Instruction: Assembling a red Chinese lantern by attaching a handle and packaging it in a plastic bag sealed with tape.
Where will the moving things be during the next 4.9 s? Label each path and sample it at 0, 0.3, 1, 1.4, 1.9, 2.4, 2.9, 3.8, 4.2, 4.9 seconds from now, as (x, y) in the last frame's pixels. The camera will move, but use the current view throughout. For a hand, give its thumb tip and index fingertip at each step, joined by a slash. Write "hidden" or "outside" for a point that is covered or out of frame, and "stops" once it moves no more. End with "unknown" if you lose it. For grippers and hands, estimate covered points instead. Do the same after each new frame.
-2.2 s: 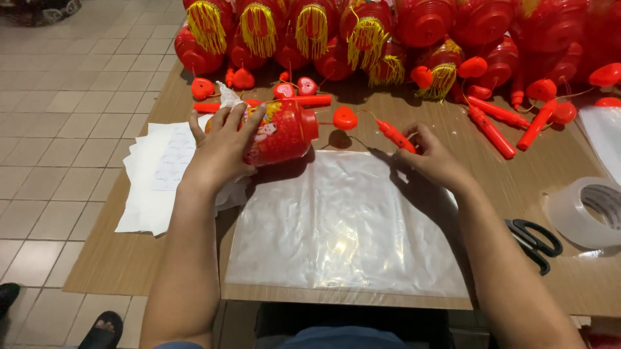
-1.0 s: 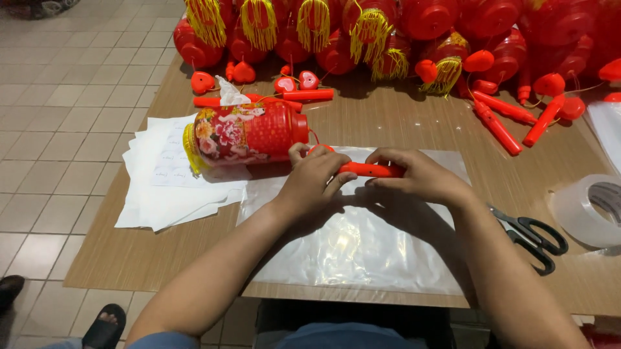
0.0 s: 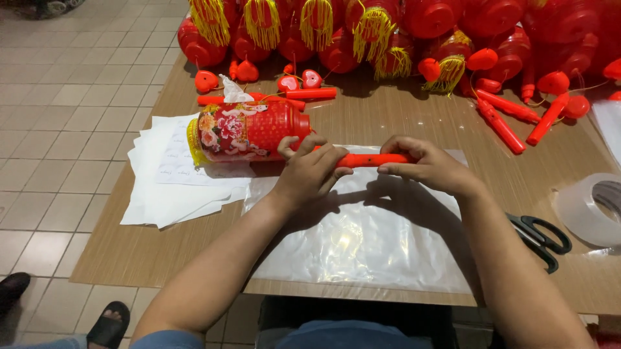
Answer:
red tubular lantern handle: (376, 160) (372, 164) (379, 159) (380, 160) (384, 158) (390, 154) (397, 135) (377, 156) (376, 148) (393, 130)
small red handle cap: hidden hidden hidden hidden (342, 154) (340, 153) (342, 175) (356, 173) (362, 172) (362, 172)
left hand: (351, 171)/(346, 153) (351, 172)/(347, 152) (349, 167)/(344, 150) (351, 169)/(349, 148) (350, 165)/(349, 146) (347, 163)/(344, 145) (347, 183)/(343, 168) (316, 137)/(367, 168) (317, 139)/(359, 164) (340, 151)/(357, 164)
right hand: (382, 168)/(380, 162) (382, 158)/(382, 175) (384, 168)/(381, 162) (385, 159)/(380, 169) (398, 136)/(381, 157) (392, 160)/(386, 148) (404, 142)/(402, 130) (386, 164)/(383, 145) (388, 159)/(388, 139) (397, 144)/(408, 130)

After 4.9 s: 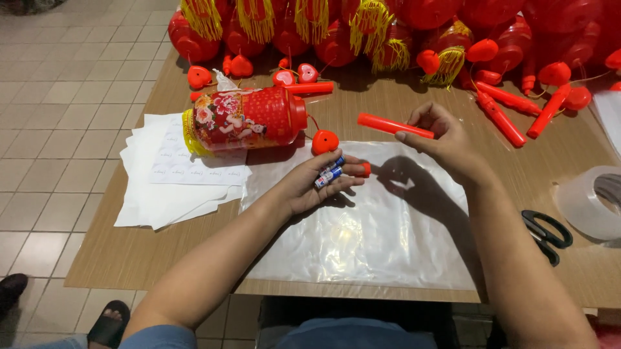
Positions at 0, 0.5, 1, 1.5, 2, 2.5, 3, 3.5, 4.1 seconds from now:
red tubular lantern handle: (396, 128) (379, 162) stops
pair of blue and white batteries: (329, 174) (323, 165) (337, 183) (349, 171) (353, 161) (359, 172) (491, 110) (490, 113) (484, 114)
left hand: (339, 148)/(357, 161) (331, 145)/(350, 149) (339, 151)/(351, 169) (344, 146)/(356, 163) (356, 173)/(352, 164) (361, 184)/(355, 164) (353, 166)/(353, 153) stops
right hand: (398, 140)/(409, 125) (387, 162)/(390, 151) (339, 196)/(335, 170) (348, 183)/(341, 166) (355, 173)/(348, 164) (361, 190)/(351, 181) (484, 108)/(491, 107) (476, 116)/(485, 111) (472, 123)/(500, 113)

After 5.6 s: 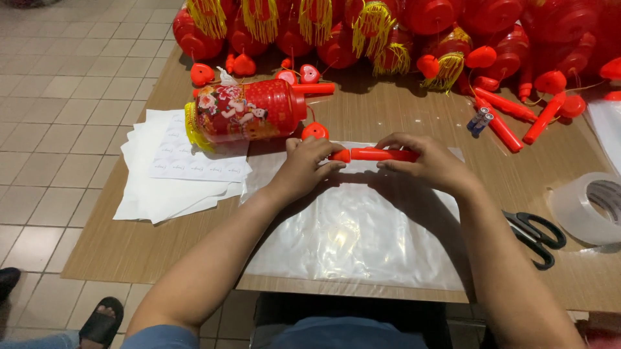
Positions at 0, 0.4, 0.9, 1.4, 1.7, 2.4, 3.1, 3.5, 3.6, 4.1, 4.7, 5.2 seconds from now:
red floral lantern with yellow tassel: (245, 112) (245, 112) (245, 112) (245, 112) (245, 112) (245, 112) (245, 112) (245, 112) (245, 112) (245, 112) (245, 112) (286, 120)
red tubular lantern handle: (382, 155) (376, 155) (378, 166) (377, 158) (378, 158) (376, 157) (377, 157) (376, 161) (376, 161) (374, 165) (368, 169) (452, 115)
small red handle cap: (341, 155) (338, 156) (340, 160) (335, 156) (337, 155) (336, 153) (335, 154) (337, 156) (337, 155) (338, 157) (338, 158) (430, 69)
red heart-shaped lantern ornament: (314, 133) (314, 133) (314, 133) (314, 133) (314, 133) (314, 133) (314, 133) (314, 133) (314, 133) (314, 133) (314, 133) (373, 92)
left hand: (346, 166)/(346, 151) (343, 164)/(343, 154) (342, 169)/(343, 154) (341, 165)/(341, 151) (342, 165)/(342, 151) (341, 163)/(340, 148) (342, 164)/(341, 149) (343, 166)/(341, 151) (343, 166)/(342, 151) (344, 168)/(343, 151) (345, 167)/(344, 153) (278, 109)/(279, 91)
right hand: (382, 166)/(376, 146) (376, 167)/(369, 148) (373, 159)/(367, 169) (377, 156)/(374, 155) (380, 154)/(380, 158) (373, 165)/(374, 148) (373, 165)/(376, 153) (373, 168)/(373, 150) (376, 167)/(375, 160) (375, 159)/(369, 172) (371, 165)/(366, 179) (459, 111)/(434, 119)

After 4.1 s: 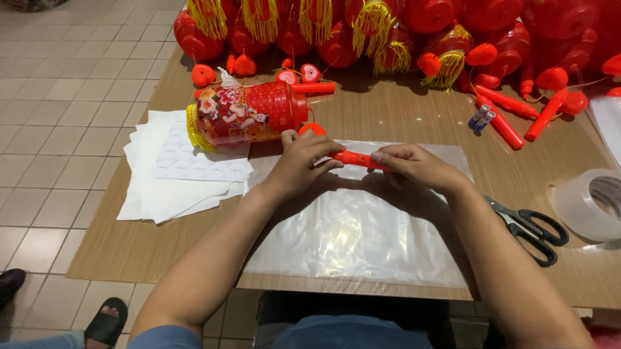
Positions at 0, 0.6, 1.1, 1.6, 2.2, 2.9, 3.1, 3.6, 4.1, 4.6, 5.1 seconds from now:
red floral lantern with yellow tassel: (246, 114) (246, 114) (286, 119) (358, 107) stops
red tubular lantern handle: (373, 162) (369, 165) (454, 111) (423, 146) (375, 146) (358, 160) (365, 171) (369, 157) (364, 151) (353, 155) (361, 153)
small red handle cap: (339, 156) (339, 157) (429, 67) (426, 97) (417, 121) (386, 154) (392, 169) (406, 156) (412, 158) hidden hidden
red heart-shaped lantern ornament: (311, 131) (311, 131) (374, 90) (409, 89) (431, 125) (401, 175) hidden hidden hidden hidden hidden
crumpled white tissue: (228, 80) (228, 80) (228, 80) (231, 99) (334, 87) (339, 189) (340, 197) (340, 155) (320, 141) (334, 136) (338, 113)
left hand: (345, 167)/(343, 150) (346, 165)/(345, 152) (278, 108)/(279, 91) (238, 120)/(226, 109) (332, 147)/(320, 149) (363, 173)/(340, 160) (367, 187)/(344, 169) (354, 171)/(334, 149) (308, 129)/(320, 133) (334, 143)/(330, 141) (339, 144)/(343, 133)
right hand: (375, 158)/(370, 170) (372, 164)/(367, 177) (459, 108)/(434, 116) (423, 136)/(413, 134) (383, 151)/(378, 140) (387, 163)/(387, 150) (371, 185)/(366, 158) (383, 165)/(379, 152) (387, 171)/(393, 156) (369, 177)/(354, 157) (377, 164)/(361, 148)

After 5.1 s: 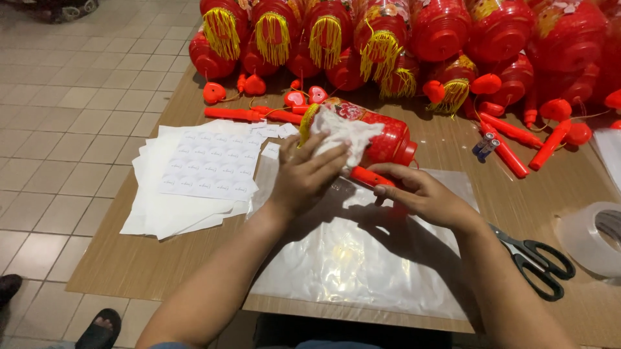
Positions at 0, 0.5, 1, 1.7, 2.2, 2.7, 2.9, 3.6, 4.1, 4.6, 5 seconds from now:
red tubular lantern handle: (365, 176) (368, 161) (377, 190) (346, 149) (369, 161) (366, 180) (365, 177) (324, 160) (308, 173) (288, 189) (288, 189)
small red handle cap: hidden hidden hidden hidden (379, 176) (373, 181) (369, 176) (334, 146) hidden hidden hidden
red heart-shaped lantern ornament: hidden (412, 199) (398, 220) (384, 229) (395, 206) (390, 215) (401, 180) (376, 165) (360, 182) (364, 177) (367, 174)
crumpled white tissue: (343, 138) (315, 132) (350, 151) (379, 168) (342, 127) (353, 181) (328, 208) (308, 188) (343, 166) (355, 158) (346, 176)
left hand: (344, 167)/(348, 157) (315, 145)/(319, 131) (359, 181)/(373, 171) (387, 210)/(397, 198) (345, 173)/(350, 158) (361, 187)/(356, 177) (356, 181)/(346, 182) (315, 136)/(316, 165) (334, 183)/(337, 171) (375, 194)/(383, 176) (364, 195)/(354, 170)
right hand: (380, 189)/(365, 172) (392, 176)/(375, 163) (382, 182)/(358, 179) (408, 140)/(352, 171) (390, 167)/(372, 149) (368, 190)/(382, 162) (377, 184)/(385, 154) (370, 178)/(373, 149) (384, 176)/(368, 165) (403, 152)/(359, 176) (375, 194)/(354, 165)

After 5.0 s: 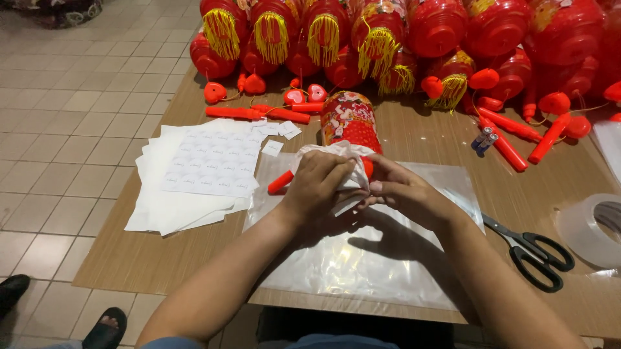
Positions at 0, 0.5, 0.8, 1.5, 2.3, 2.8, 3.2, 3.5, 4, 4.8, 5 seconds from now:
red floral lantern with yellow tassel: (349, 129) (349, 129) (349, 129) (349, 129) (349, 129) (349, 129) (331, 169) (344, 181) (341, 178) (324, 171) (325, 176)
red heart-shaped lantern ornament: (365, 168) (362, 167) (364, 172) (374, 186) (365, 198) (413, 222) (415, 235) stops
crumpled white tissue: (344, 172) (346, 172) (352, 177) (366, 184) (345, 204) (283, 156) (346, 177) (324, 155) (315, 158) (292, 141) (316, 171)
left hand: (363, 190)/(353, 165) (367, 189)/(350, 162) (360, 184)/(361, 162) (367, 194)/(375, 158) (351, 194)/(344, 194) (261, 143)/(273, 150) (368, 196)/(371, 172) (345, 166)/(352, 145) (346, 164)/(351, 147) (311, 142)/(315, 128) (356, 177)/(364, 159)
right hand: (373, 188)/(353, 161) (372, 173)/(356, 154) (363, 184)/(350, 158) (371, 194)/(377, 158) (364, 208)/(355, 192) (415, 221)/(395, 214) (382, 221)/(376, 160) (367, 229)/(365, 156) (364, 223)/(367, 155) (355, 215)/(367, 154) (354, 221)/(365, 157)

